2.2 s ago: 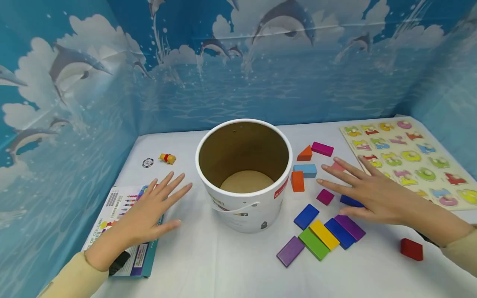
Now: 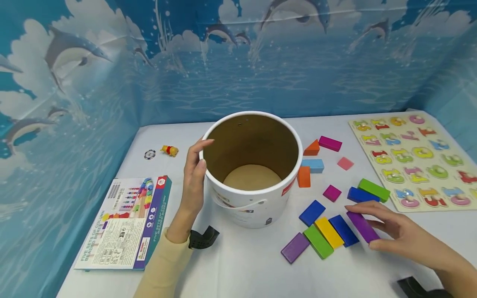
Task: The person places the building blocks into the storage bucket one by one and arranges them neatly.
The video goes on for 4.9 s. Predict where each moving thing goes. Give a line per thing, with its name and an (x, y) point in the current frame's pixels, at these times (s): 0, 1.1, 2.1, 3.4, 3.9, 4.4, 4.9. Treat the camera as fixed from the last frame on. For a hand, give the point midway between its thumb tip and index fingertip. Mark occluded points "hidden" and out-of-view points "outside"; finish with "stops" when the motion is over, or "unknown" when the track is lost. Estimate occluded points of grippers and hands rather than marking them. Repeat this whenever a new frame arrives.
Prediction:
purple rectangular block: (363, 227) (238, 169) (238, 184) stops
dark blue rectangular block: (344, 230) (344, 230) (344, 230) (337, 198) (244, 137) (241, 160) (245, 185)
right hand: (360, 220) (238, 174) (351, 217) (333, 195) (248, 139) (244, 163) (243, 165)

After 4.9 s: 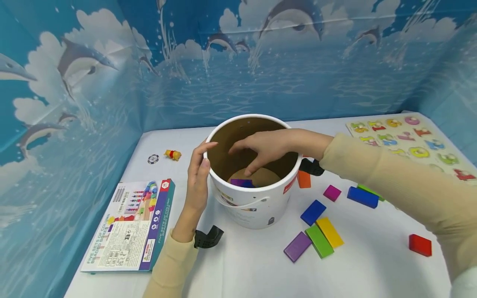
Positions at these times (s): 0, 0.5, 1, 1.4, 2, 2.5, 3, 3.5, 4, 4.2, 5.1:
yellow rectangular block: (329, 233) (329, 233) (329, 233) (327, 233) (338, 197) (278, 145) (240, 135) (239, 157) (252, 184) stops
right hand: (244, 164) (336, 169) (333, 231) (328, 234) (342, 193) (286, 141) (244, 135) (242, 160) (238, 153) (273, 136) (318, 245)

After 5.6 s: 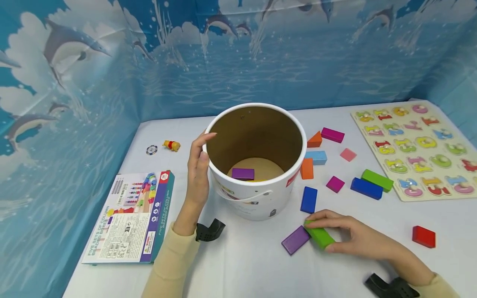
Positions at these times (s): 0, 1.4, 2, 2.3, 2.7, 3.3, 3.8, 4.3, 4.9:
green rectangular block: (320, 236) (235, 126) (249, 167) hidden hidden hidden hidden hidden hidden
purple rectangular block: (296, 240) (296, 240) (296, 240) (296, 240) (296, 240) (296, 240) (295, 242) (298, 231) (289, 156)
right hand: (323, 235) (242, 125) (246, 159) (245, 134) (331, 171) (307, 239) (303, 239) (308, 224) (303, 148)

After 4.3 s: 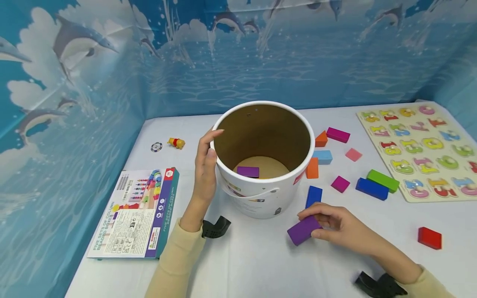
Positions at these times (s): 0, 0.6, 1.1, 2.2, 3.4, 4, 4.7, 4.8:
purple rectangular block: (304, 230) (301, 155) (249, 117) (271, 166) stops
dark blue rectangular block: (314, 196) (314, 196) (314, 196) (314, 196) (313, 201) (305, 214) (316, 151) (295, 133)
right hand: (314, 223) (314, 147) (261, 113) (323, 120) (314, 203) (308, 213) (320, 146) (300, 130)

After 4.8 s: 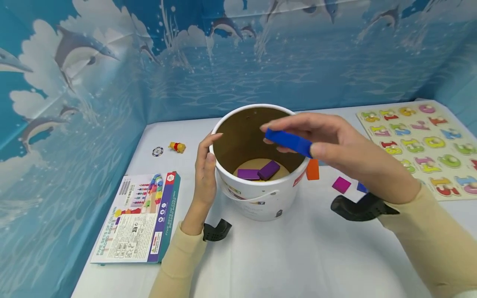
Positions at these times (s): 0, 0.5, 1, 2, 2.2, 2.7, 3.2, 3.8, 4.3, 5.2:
dark blue rectangular block: (288, 142) (250, 126) (248, 150) hidden hidden hidden hidden hidden hidden hidden
magenta square block: (341, 185) (341, 185) (341, 185) (341, 185) (341, 185) (339, 185) (338, 190) (329, 166) (296, 125) (255, 159)
right hand: (296, 136) (257, 122) (250, 150) (345, 167) (345, 181) (336, 186) (334, 190) (336, 163) (303, 119) (255, 162)

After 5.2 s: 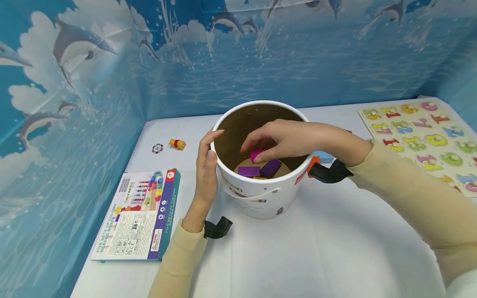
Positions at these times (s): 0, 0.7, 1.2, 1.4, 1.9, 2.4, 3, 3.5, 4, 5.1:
orange rectangular block: (313, 164) (313, 164) (313, 164) (313, 165) hidden hidden (309, 173) (313, 170) (339, 122) (265, 143)
right hand: (256, 160) (308, 132) (319, 161) (313, 164) (313, 154) (308, 160) (313, 168) (318, 163) (350, 116) (263, 141)

